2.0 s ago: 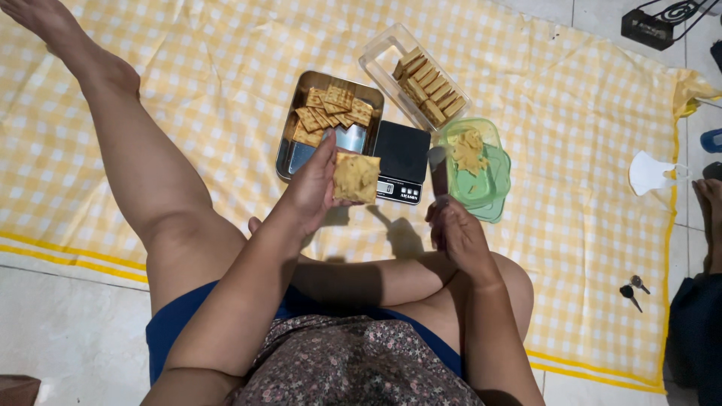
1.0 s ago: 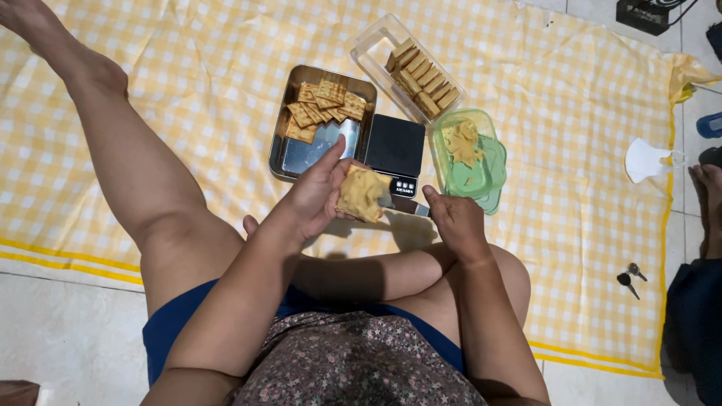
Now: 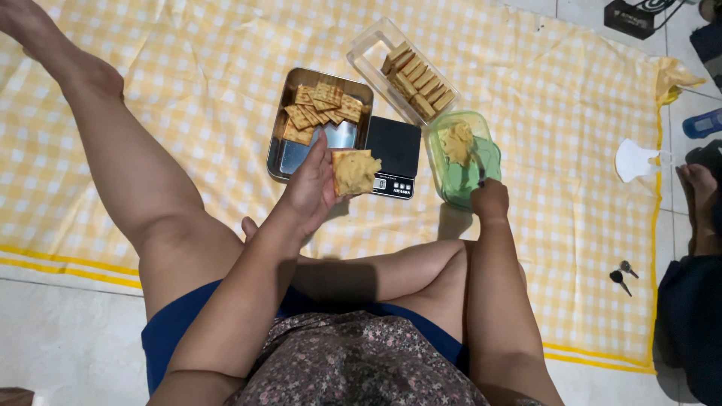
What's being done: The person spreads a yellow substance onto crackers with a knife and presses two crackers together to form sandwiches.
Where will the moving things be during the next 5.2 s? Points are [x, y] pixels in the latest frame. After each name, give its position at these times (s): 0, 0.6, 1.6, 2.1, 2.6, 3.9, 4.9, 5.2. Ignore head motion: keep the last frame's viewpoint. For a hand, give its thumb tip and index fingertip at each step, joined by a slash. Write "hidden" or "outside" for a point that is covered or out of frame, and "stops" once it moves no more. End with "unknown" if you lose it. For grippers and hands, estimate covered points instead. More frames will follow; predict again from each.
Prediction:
square cracker with yellow spread: [354, 173] [343, 172] [280, 158] [286, 164] [287, 168] [348, 175] stops
knife with purple handle: [482, 175] [471, 177] [459, 181] stops
plain square cracker: hidden hidden hidden hidden hidden [389, 163] [374, 162] [369, 158]
left hand: [322, 128]/[359, 150] [310, 130]/[345, 143] [240, 134]/[279, 133] [248, 138]/[282, 143] [253, 139]/[286, 148] [326, 147]/[353, 158] [322, 148]/[346, 160] [323, 145]/[347, 157]
right hand: [481, 190]/[482, 188] [473, 189]/[473, 175] [334, 142]/[336, 121] [324, 113]/[335, 91] [314, 104]/[322, 105] [385, 170]/[382, 164] stops

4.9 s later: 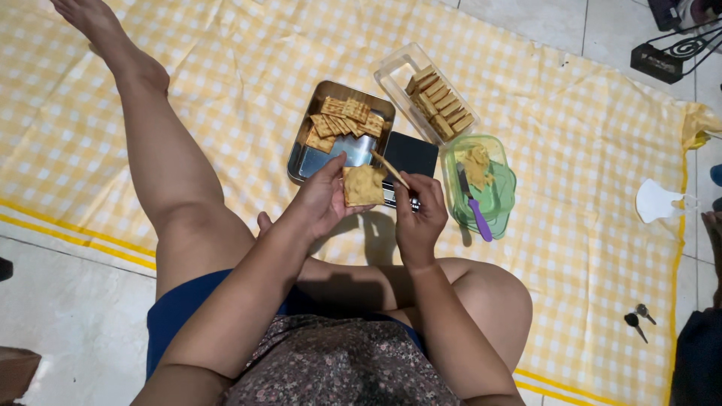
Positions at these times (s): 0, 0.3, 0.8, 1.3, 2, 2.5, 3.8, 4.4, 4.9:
square cracker with yellow spread: [363, 186] [364, 185] [354, 186] [352, 180] [359, 189] [358, 187] [370, 182] [381, 171] [384, 172]
plain square cracker: [391, 170] [387, 166] [364, 171] [353, 174] [360, 186] [358, 184] [370, 182] [380, 181] [383, 180]
left hand: [344, 154]/[365, 169] [345, 151]/[366, 166] [341, 142]/[363, 162] [363, 171]/[354, 160] [364, 183]/[352, 175] [365, 183]/[352, 174] [373, 185]/[361, 169] [379, 192]/[374, 166] [383, 191]/[379, 169]
right hand: [398, 183]/[403, 174] [397, 182]/[402, 172] [380, 189]/[378, 176] [364, 201]/[366, 179] [368, 182]/[367, 177] [366, 181]/[366, 177] [374, 180]/[378, 166] [382, 195]/[392, 171] [383, 193]/[394, 173]

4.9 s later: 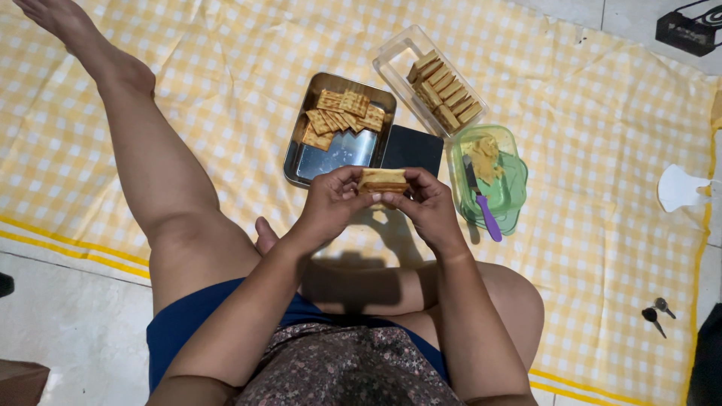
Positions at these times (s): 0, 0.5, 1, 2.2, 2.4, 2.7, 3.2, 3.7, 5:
square cracker with yellow spread: [384, 177] [373, 182] [375, 184] [377, 177] [380, 187] [380, 177] [385, 189] [390, 185] [404, 163]
plain square cracker: [384, 186] [372, 178] [374, 181] [376, 173] [380, 185] [380, 175] [385, 188] [390, 188] [404, 165]
left hand: [383, 199]/[378, 174] [372, 178]/[362, 167] [362, 164]/[365, 167] [373, 179]/[367, 165] [377, 183]/[372, 167] [379, 183]/[371, 165] [381, 194]/[378, 176] [387, 197]/[383, 172] [401, 172]/[398, 150]
right hand: [384, 199]/[395, 177] [377, 202]/[386, 164] [377, 190]/[386, 166] [387, 177]/[386, 164] [397, 170]/[389, 164] [396, 174]/[395, 166] [397, 192]/[400, 173] [400, 195]/[407, 170] [406, 171]/[414, 153]

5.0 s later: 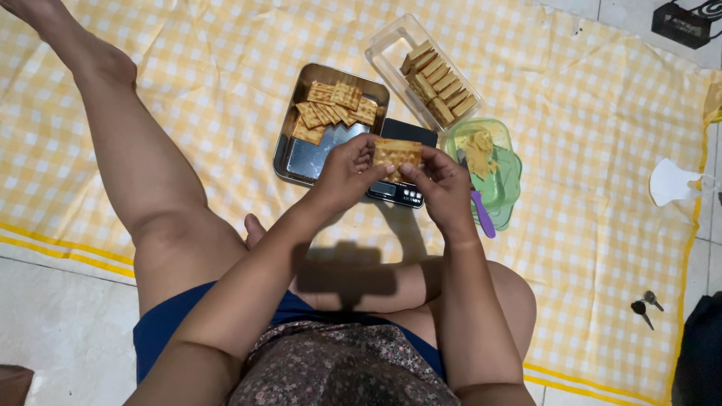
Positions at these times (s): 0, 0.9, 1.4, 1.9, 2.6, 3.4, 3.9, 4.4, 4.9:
plain square cracker: [397, 161] [407, 153] [405, 155] [402, 156] [389, 154] [390, 155] [389, 150] [385, 145] [384, 145]
left hand: [395, 169]/[391, 146] [405, 156]/[398, 142] [403, 159]/[398, 144] [404, 157]/[395, 146] [394, 145]/[395, 150] [403, 137]/[405, 147] [402, 132]/[402, 144] [397, 126]/[398, 141] [397, 126]/[397, 140]
right hand: [400, 168]/[408, 148] [412, 159]/[417, 145] [405, 163]/[415, 148] [407, 161]/[413, 146] [425, 173]/[422, 134] [424, 175]/[420, 134] [428, 176]/[419, 136] [423, 181]/[408, 143] [428, 185]/[402, 155]

